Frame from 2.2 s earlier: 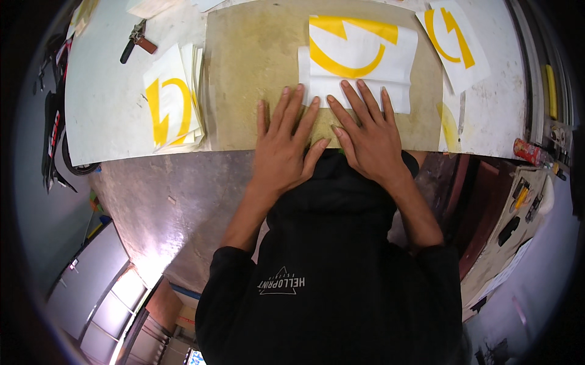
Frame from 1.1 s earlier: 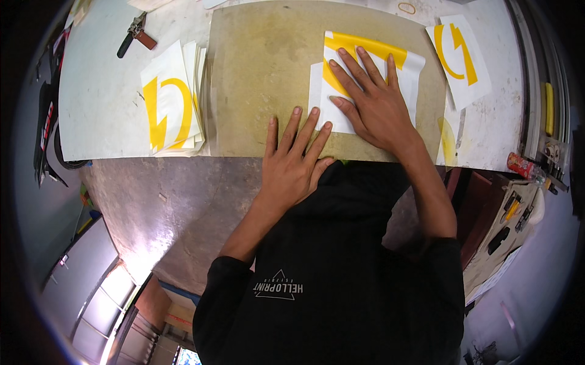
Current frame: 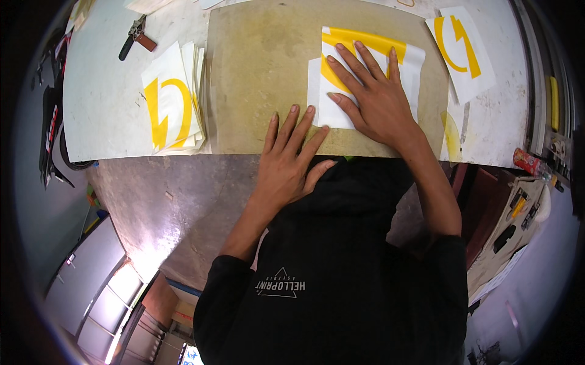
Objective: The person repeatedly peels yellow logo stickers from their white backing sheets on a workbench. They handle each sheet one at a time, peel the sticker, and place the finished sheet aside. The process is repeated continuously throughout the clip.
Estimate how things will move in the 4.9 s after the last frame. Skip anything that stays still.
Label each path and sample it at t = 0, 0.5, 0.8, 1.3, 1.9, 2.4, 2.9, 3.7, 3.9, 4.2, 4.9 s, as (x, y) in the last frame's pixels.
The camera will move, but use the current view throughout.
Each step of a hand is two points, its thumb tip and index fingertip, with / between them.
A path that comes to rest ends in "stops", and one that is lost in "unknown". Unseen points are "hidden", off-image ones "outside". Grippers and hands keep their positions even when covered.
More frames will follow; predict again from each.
white sheet with yellow logo: (369, 79) (370, 79) (365, 80) (361, 80) (366, 80) (362, 96) stops
left hand: (329, 161)/(326, 126) (322, 132)/(321, 102) (321, 123)/(328, 45) (314, 128)/(321, 36) (325, 121)/(324, 28) (339, 134)/(348, 113) (335, 141)/(344, 115) (335, 148)/(330, 115) (361, 157)/(357, 121) (357, 142)/(358, 116) (357, 120)/(337, 65)
right hand: (334, 95)/(331, 61) (335, 95)/(332, 60) (332, 96)/(333, 59) (380, 78)/(399, 44) (403, 128)/(418, 96) (377, 140)/(378, 121) (375, 145)/(378, 123) (390, 148)/(396, 127) (386, 146)/(397, 124) (374, 86)/(376, 62) (368, 106)/(381, 75)

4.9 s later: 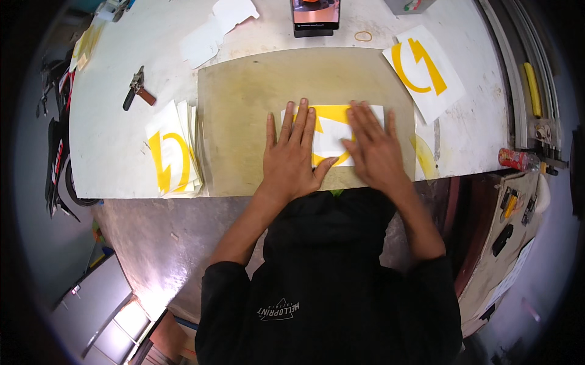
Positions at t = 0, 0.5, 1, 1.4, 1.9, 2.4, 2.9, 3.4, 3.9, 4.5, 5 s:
white sheet with yellow logo: (333, 135) (335, 134) (333, 131) (331, 130) (338, 136) (343, 136) (333, 137) (333, 134) (165, 87) (167, 151) (167, 153)
white sheet with yellow logo: (423, 71) (423, 71) (423, 71) (423, 71) (423, 71) (423, 71) (423, 71) (423, 71) (423, 71) (411, 83) (331, 153)
translucent yellow plastic squeegee: (424, 157) (424, 158) (345, 114) (397, 147) (368, 169) (337, 192) (346, 201) (402, 163) (424, 168) stops
left hand: (333, 157)/(310, 110) (333, 156)/(309, 111) (333, 155)/(306, 108) (332, 155)/(304, 108) (315, 93)/(341, 94) (339, 127)/(346, 105) (334, 156)/(335, 126) (334, 185)/(341, 141) (166, 151)/(159, 142) (205, 187)/(201, 169) (300, 135)/(309, 132)
right hand: (341, 143)/(350, 112) (421, 160)/(434, 152) (354, 129)/(352, 108) (382, 162)/(387, 148) (359, 135)/(351, 122) (352, 195)/(343, 185) (357, 197)/(347, 186) (406, 167)/(410, 154) (415, 103)/(427, 89) (427, 96)/(429, 98) (353, 188)/(359, 172)

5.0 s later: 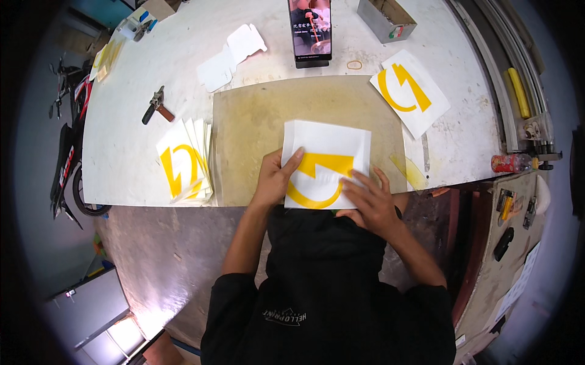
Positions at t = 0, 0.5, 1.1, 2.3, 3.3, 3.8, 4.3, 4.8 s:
white sheet with yellow logo: (326, 166) (332, 177) (329, 168) (338, 139) (336, 143) (335, 153) (337, 154) (332, 145)
left hand: (300, 152)/(308, 151) (282, 156)/(295, 158) (289, 151)/(307, 155) (316, 160)/(313, 146) (320, 183)/(328, 170) (297, 203)/(299, 181) (300, 191)/(297, 180) (312, 183)/(313, 163)
right hand: (349, 200)/(353, 185) (382, 165)/(381, 165) (367, 147)/(349, 149) (368, 167)/(367, 149) (357, 186)/(354, 175) (347, 203)/(349, 188) (367, 204)/(377, 188) (400, 118)/(388, 103)

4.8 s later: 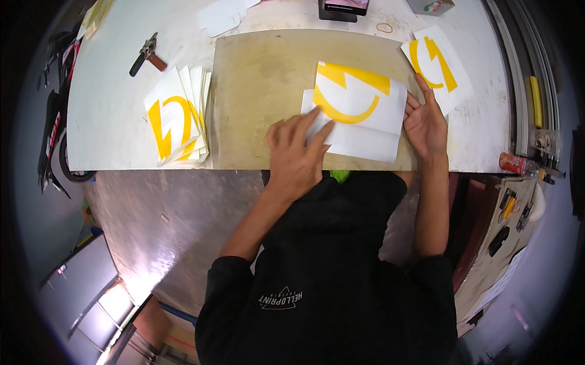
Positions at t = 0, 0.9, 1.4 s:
left hand: (322, 148)/(327, 127) (328, 150)/(326, 92) unknown
right hand: (428, 94)/(414, 75) (336, 111)/(334, 82) (330, 121)/(335, 89)

